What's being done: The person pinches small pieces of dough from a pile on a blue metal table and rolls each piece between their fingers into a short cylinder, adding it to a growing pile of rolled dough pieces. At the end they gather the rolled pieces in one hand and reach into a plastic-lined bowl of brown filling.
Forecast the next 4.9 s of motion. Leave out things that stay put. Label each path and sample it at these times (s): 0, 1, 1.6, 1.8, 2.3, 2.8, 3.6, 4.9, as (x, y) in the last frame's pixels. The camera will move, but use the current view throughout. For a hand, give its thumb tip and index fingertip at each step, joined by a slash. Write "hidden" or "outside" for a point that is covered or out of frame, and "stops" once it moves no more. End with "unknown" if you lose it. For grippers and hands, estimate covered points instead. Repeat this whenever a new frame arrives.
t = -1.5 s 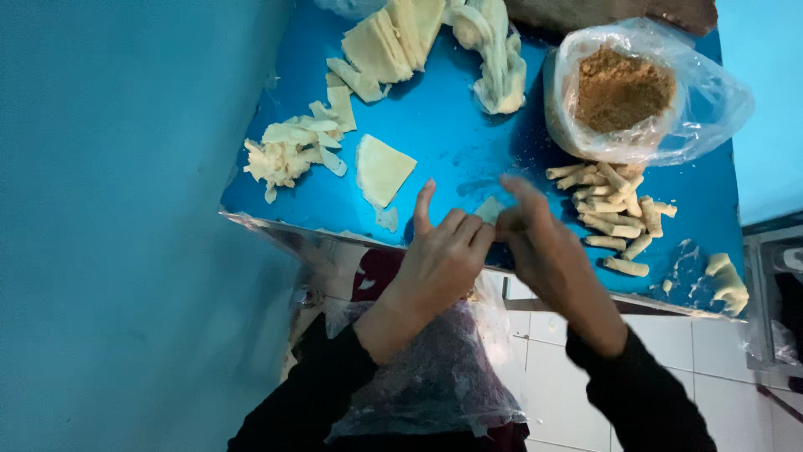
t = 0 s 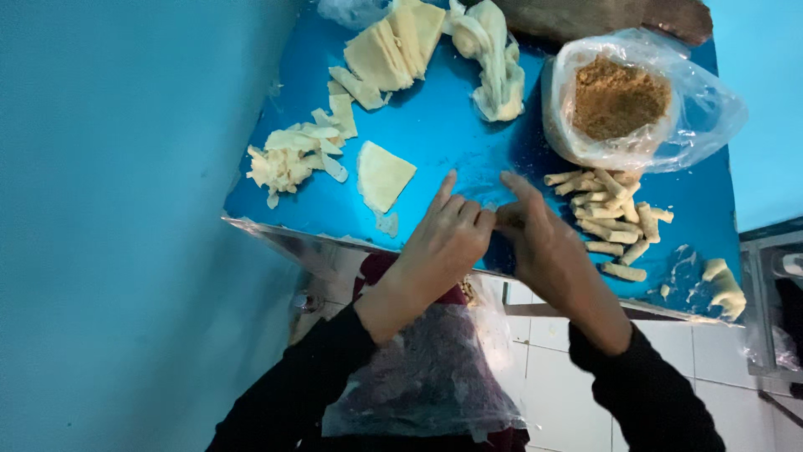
thin pale dough wrapper: (493, 215) (520, 208) hidden hidden hidden hidden hidden hidden
thin pale dough wrapper: (384, 175) (384, 175) (400, 177) (409, 177) (486, 196) (486, 212) (499, 220) (493, 237)
left hand: (477, 222)/(484, 208) (385, 151)/(377, 118) (399, 153)/(389, 141) (388, 149)/(394, 139) (474, 206)/(477, 186) (479, 219)/(484, 211) (454, 206)/(448, 204) (481, 231)/(476, 229)
right hand: (510, 230)/(510, 174) (531, 215)/(531, 183) (408, 204)/(438, 159) (418, 181)/(446, 146) (509, 202)/(537, 173) (500, 220)/(531, 190) (517, 222)/(540, 190) (510, 228)/(542, 195)

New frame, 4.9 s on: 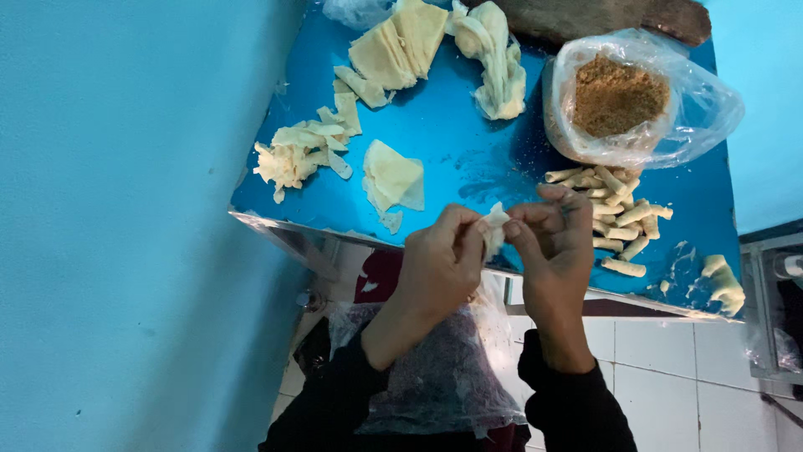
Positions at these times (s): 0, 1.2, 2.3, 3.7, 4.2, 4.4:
left hand: (483, 224)/(478, 222) (474, 257)/(479, 242) (475, 266)/(478, 242) (473, 267)/(476, 243) (467, 236)/(449, 223) (464, 234)/(451, 228)
right hand: (511, 222)/(542, 190) (546, 235)/(526, 192) (736, 328)/(703, 297) (587, 102)/(585, 81) (583, 144)/(596, 121) (493, 218)/(499, 205)

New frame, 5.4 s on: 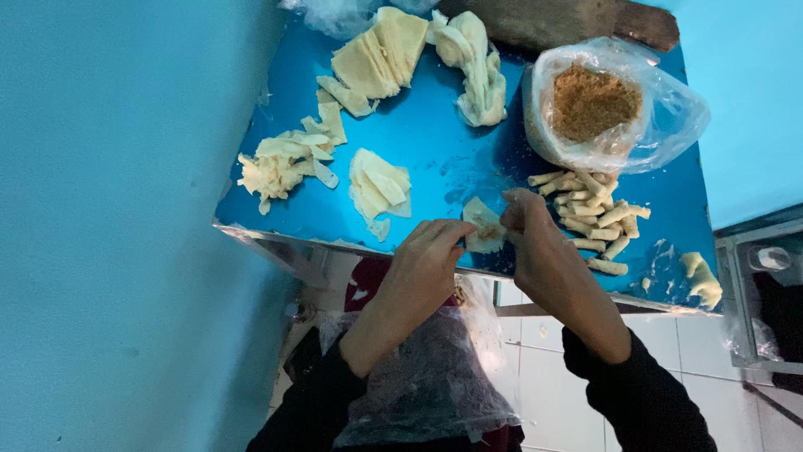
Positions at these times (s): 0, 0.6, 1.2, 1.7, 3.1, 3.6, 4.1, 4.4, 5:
thin pale dough wrapper: (381, 181) (381, 181) (381, 181) (381, 181) (413, 175) (456, 199) (446, 201) (473, 215) (494, 243)
left hand: (461, 248)/(468, 229) (463, 229)/(466, 222) (467, 215)/(469, 215) (461, 228)/(463, 221) (407, 163)/(396, 161) (447, 176)/(451, 171) (410, 170)/(418, 175) (382, 167)/(377, 155) (467, 265)/(473, 239)
right hand: (517, 238)/(511, 197) (486, 227)/(477, 176) (494, 219)/(490, 172) (496, 231)/(489, 192) (619, 207)/(621, 191) (474, 190)/(498, 149) (475, 201)/(500, 147) (473, 202)/(492, 139) (634, 260)/(621, 214)

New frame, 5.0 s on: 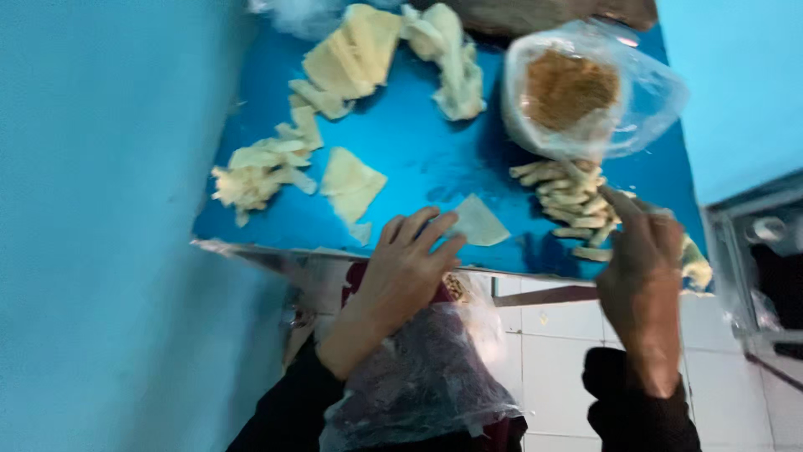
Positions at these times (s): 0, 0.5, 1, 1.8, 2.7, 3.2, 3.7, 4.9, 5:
thin pale dough wrapper: (478, 222) (478, 222) (478, 222) (478, 222) (478, 222) (470, 246) (482, 248) (480, 243) (482, 240)
left hand: (455, 259)/(459, 233) (454, 281)/(457, 251) (459, 274)/(462, 246) (463, 272)/(463, 247) (454, 259)/(449, 248) (453, 244)/(444, 243) (454, 261)/(462, 246) (466, 270)/(466, 262) (465, 263)/(467, 255)
right hand: (622, 243)/(607, 197) (713, 313)/(680, 259) (509, 240)/(463, 212) (566, 122)/(547, 87) (475, 237)/(486, 213) (494, 254)/(485, 229) (514, 263)/(506, 227) (504, 269)/(502, 219) (498, 274)/(497, 222)

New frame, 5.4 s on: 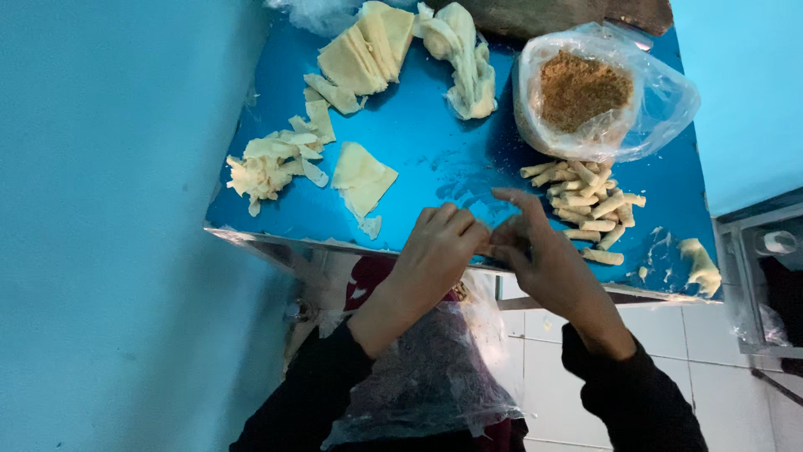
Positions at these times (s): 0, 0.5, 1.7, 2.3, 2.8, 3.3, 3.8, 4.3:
thin pale dough wrapper: (487, 244) (486, 238) (481, 236) (565, 211) (650, 184) stops
thin pale dough wrapper: (364, 177) (364, 177) (364, 177) (372, 171) (453, 201) (464, 214) (486, 238) (486, 238)
left hand: (474, 248)/(478, 242) (468, 246)/(474, 240) (475, 272)/(469, 234) (373, 177)/(368, 173) (424, 182)/(435, 182) (455, 193)/(457, 196) (483, 270)/(478, 242) (474, 277)/(475, 250)
right hand: (496, 249)/(499, 195) (505, 248)/(502, 201) (510, 268)/(493, 226) (550, 207)/(552, 189) (477, 224)/(513, 174) (509, 208)/(526, 169) (723, 303)/(692, 263) (518, 228)/(471, 208)

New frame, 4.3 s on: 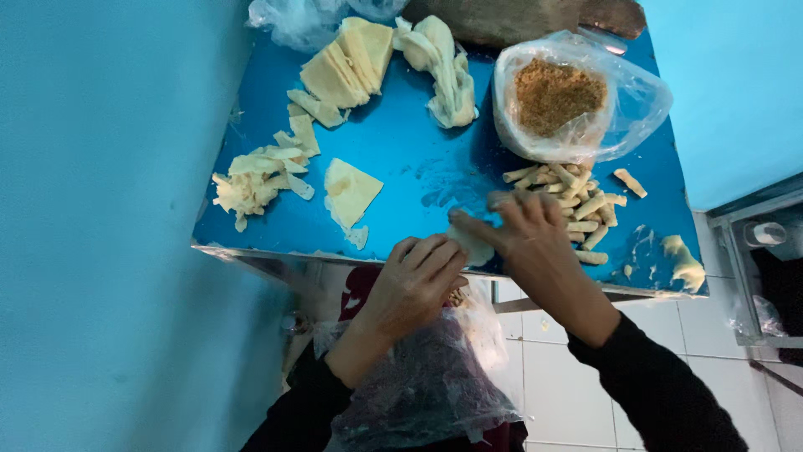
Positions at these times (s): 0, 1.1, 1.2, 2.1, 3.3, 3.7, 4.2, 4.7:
left hand: (463, 281)/(461, 254) (446, 273)/(458, 257) (444, 276)/(456, 259) (441, 253)/(431, 244) (445, 269)/(460, 248) (453, 254)/(459, 245) (459, 260)/(457, 255) (461, 232)/(451, 225)
right hand: (503, 231)/(455, 213) (562, 125)/(556, 89) (551, 118)/(549, 68) (455, 251)/(462, 225) (511, 260)/(499, 215) (481, 273)/(481, 216) (488, 249)/(478, 201) (480, 231)/(476, 176)

